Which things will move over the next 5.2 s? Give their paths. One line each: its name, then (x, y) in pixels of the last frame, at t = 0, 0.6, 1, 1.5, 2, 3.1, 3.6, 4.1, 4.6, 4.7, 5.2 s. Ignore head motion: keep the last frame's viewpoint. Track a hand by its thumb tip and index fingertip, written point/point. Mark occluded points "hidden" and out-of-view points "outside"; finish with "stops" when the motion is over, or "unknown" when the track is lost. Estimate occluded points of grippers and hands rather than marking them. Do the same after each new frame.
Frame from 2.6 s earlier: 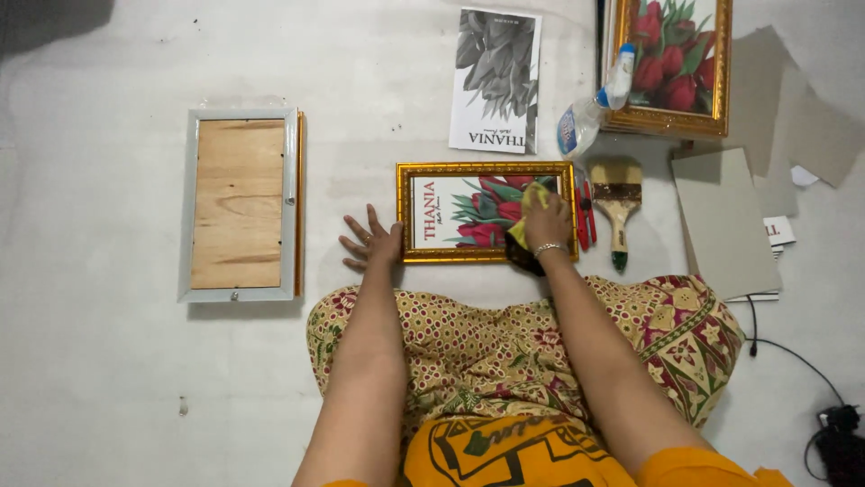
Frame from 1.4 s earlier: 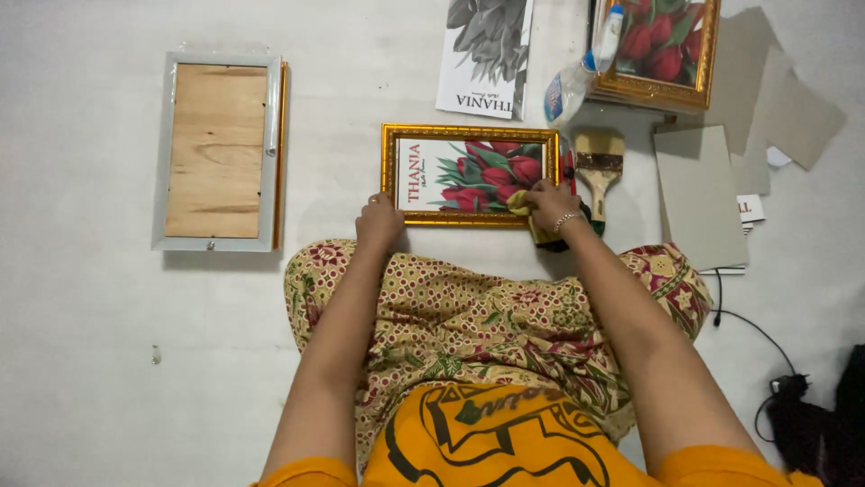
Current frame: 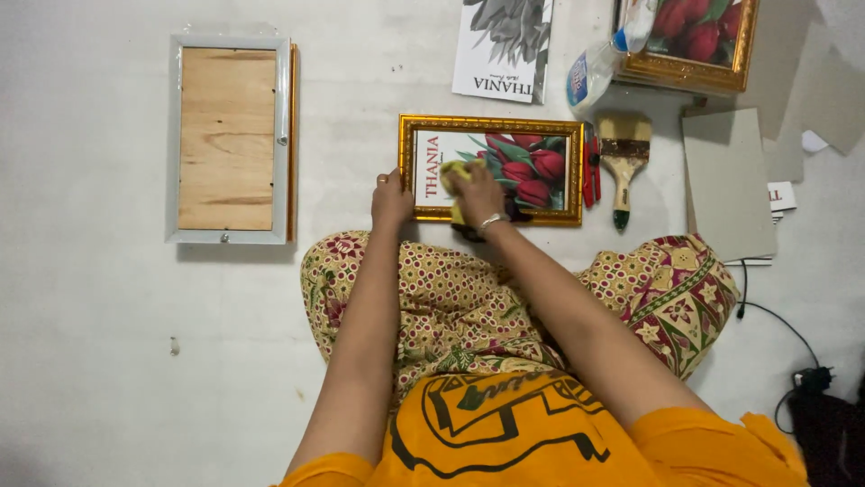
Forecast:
yellow and black cleaning cloth: (462, 195) (460, 196) (431, 159) (557, 168) (434, 164) (433, 186) (446, 185) (412, 173) (413, 193) (422, 177) (430, 206)
gold picture frame with tulip print: (491, 170) (490, 172) (490, 174) (493, 173) (493, 173) (491, 172) (482, 179) (477, 178) stops
left hand: (404, 192)/(397, 172) (400, 189)/(397, 174) (404, 195)/(395, 175) (404, 193)/(396, 172) (404, 193)/(396, 172) (405, 188)/(394, 170) (472, 191)/(472, 175) (425, 163)/(426, 148) (430, 190)/(440, 174) (439, 170)/(448, 153) (456, 219)/(456, 194)
right hand: (457, 191)/(450, 173) (442, 204)/(435, 182) (420, 156)/(417, 138) (554, 155)/(557, 140) (416, 161)/(416, 142) (422, 194)/(417, 160) (537, 201)/(540, 178) (556, 180)/(565, 166) (541, 190)/(561, 164) (542, 191)/(562, 164) (551, 189)/(565, 168)

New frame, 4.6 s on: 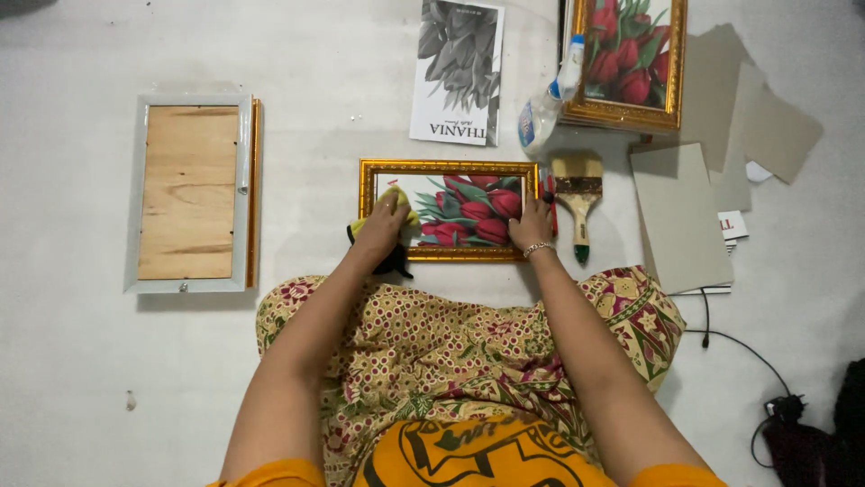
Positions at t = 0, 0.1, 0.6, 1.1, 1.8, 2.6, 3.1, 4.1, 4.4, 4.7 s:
yellow and black cleaning cloth: (385, 226) (394, 210) (403, 238) (427, 187) (446, 191) (472, 198) (484, 231) (401, 243) (335, 244) (434, 239)
left hand: (402, 222)/(411, 206) (410, 203)/(417, 187) (428, 249)/(427, 225) (447, 191)/(455, 178) (461, 196)/(474, 183) (490, 197)/(502, 187) (498, 231)/(509, 219) (428, 252)/(442, 237) (372, 249)/(379, 237) (457, 248)/(470, 231)
right hand: (511, 219)/(529, 194) (513, 220)/(530, 194) (520, 218)/(533, 197) (525, 216)/(535, 198) (525, 216)/(535, 198) (531, 205)/(538, 193) (531, 200)/(537, 194) (525, 199)/(536, 196) (521, 199)/(533, 195) (530, 193)/(537, 192)

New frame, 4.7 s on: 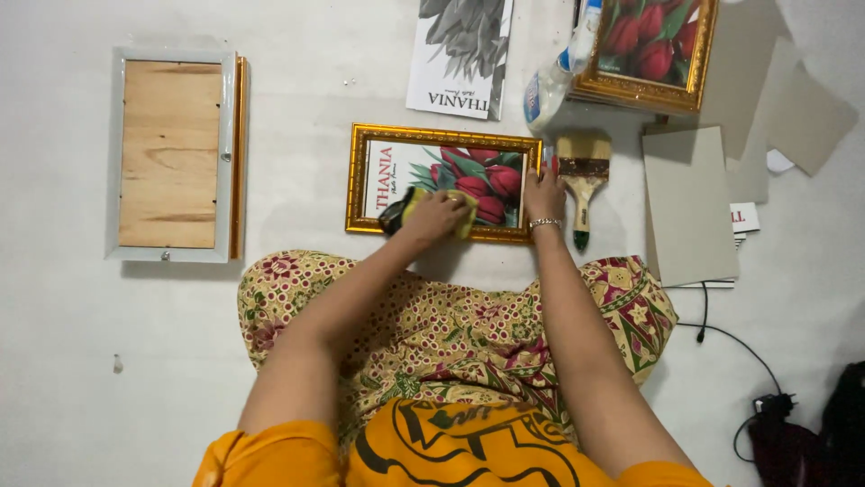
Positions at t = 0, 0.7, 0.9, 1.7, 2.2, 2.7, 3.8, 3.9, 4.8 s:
yellow and black cleaning cloth: (430, 214) (365, 196) (384, 195) (377, 173) (495, 182) (401, 177) (379, 184) (367, 188) (432, 202)
left hand: (454, 223)/(467, 206) (372, 196)/(382, 174) (401, 186)/(400, 162) (384, 163)/(375, 140) (509, 177)/(510, 158) (415, 168)/(419, 145) (400, 182)/(394, 154) (375, 183)/(373, 159) (450, 191)/(456, 186)

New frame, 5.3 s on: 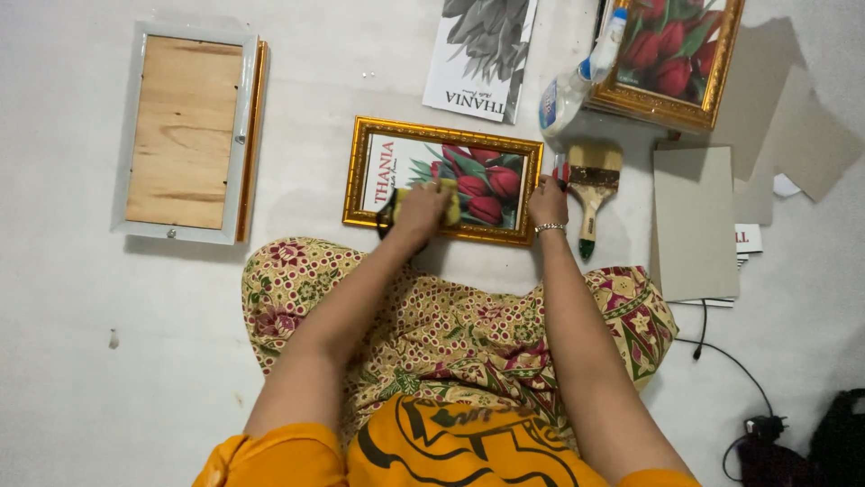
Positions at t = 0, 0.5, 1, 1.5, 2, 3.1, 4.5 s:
yellow and black cleaning cloth: (422, 206) (458, 218) (366, 206) (384, 179) (423, 169) (488, 219) (310, 201)
left hand: (443, 198)/(448, 193) (477, 213)/(484, 210) (376, 194)/(382, 187) (399, 178)/(400, 157) (437, 155)/(440, 140) (499, 229)/(513, 214) (376, 196)/(356, 159)

